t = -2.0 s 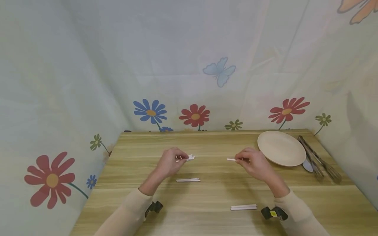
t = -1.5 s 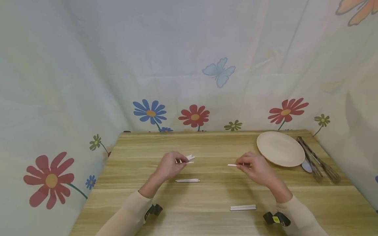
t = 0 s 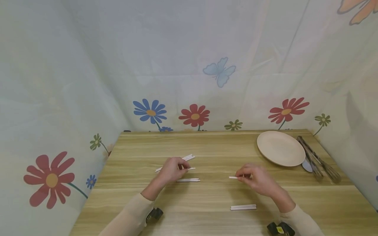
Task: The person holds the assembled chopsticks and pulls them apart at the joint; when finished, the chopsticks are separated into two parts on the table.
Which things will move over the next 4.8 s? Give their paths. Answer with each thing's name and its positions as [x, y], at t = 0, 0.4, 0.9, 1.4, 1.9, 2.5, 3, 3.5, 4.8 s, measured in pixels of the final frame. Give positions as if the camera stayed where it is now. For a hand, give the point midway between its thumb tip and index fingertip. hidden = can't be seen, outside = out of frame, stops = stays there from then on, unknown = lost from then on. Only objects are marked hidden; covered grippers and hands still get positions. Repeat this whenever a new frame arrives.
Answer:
thin white chopstick tip section: [185, 169] [186, 171] [186, 173] [186, 174] [186, 176] stops
white chopstick handle section: [240, 178] [239, 182] [238, 186] [239, 188] [239, 191] [240, 194] [239, 197] [240, 199] [241, 202]
right hand: [232, 176] [231, 180] [231, 184] [230, 186] [230, 190] [230, 192] [230, 195] [231, 197] [233, 201]

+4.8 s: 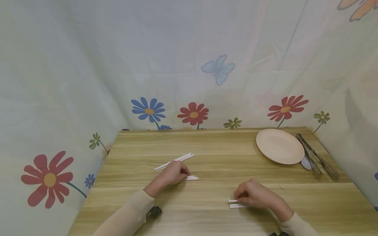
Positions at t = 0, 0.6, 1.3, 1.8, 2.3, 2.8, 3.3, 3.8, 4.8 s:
left hand: [185, 174] [180, 169] [174, 165] [172, 164] [169, 163] [167, 163] stops

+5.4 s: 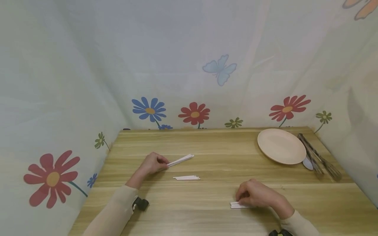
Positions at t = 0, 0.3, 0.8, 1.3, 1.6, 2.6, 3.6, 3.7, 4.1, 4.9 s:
thin white chopstick tip section: [167, 165] [168, 166] [172, 164] [178, 163] [180, 164] [189, 164] [174, 158] [172, 157] [178, 160] [183, 163]
white chopstick handle section: [184, 159] [184, 159] [188, 160] [197, 161] [199, 161] [211, 164] [238, 156] [240, 155] [236, 160] [238, 167]
left hand: [166, 164] [166, 164] [170, 162] [176, 162] [179, 163] [188, 164] unknown
right hand: [233, 199] [232, 197] [228, 186] [224, 178] [221, 173] [217, 164] unknown

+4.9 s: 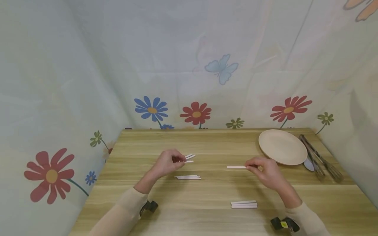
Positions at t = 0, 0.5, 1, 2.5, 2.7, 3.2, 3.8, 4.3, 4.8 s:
thin white chopstick tip section: [184, 162] [185, 164] [185, 165] [186, 169] [186, 170] [185, 171] stops
white chopstick handle section: [239, 167] [238, 172] [238, 177] [240, 188] [240, 189] [240, 191] [240, 194] stops
left hand: [182, 161] [183, 163] [184, 165] [184, 168] [184, 169] [184, 170] stops
right hand: [241, 165] [240, 171] [240, 175] [240, 184] [241, 186] [240, 189] [241, 191] stops

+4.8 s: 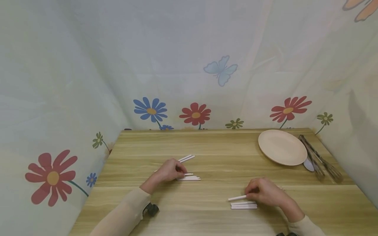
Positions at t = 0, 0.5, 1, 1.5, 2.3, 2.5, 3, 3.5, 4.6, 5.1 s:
left hand: [182, 173] [182, 174] [182, 174] [182, 174] [179, 169] [177, 167] [173, 165] stops

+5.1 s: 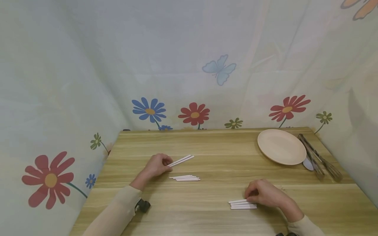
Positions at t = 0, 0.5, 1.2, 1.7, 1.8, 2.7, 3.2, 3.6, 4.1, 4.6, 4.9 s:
thin white chopstick tip section: [169, 167] [170, 166] [170, 165] [171, 165] [172, 164] [179, 161] [186, 162] [191, 167] [194, 168] [172, 160] [179, 161]
white chopstick handle section: [184, 160] [185, 160] [184, 159] [186, 160] [187, 160] [197, 158] [206, 161] [214, 166] [216, 166] [244, 160] [239, 165]
left hand: [170, 165] [169, 165] [169, 163] [170, 163] [170, 163] [179, 160] [185, 162] [191, 166] [194, 167] [173, 159] [178, 161]
right hand: [241, 197] [241, 197] [241, 196] [239, 191] [238, 188] [228, 170] [221, 164] [218, 166] [219, 166] [246, 160] [243, 165]

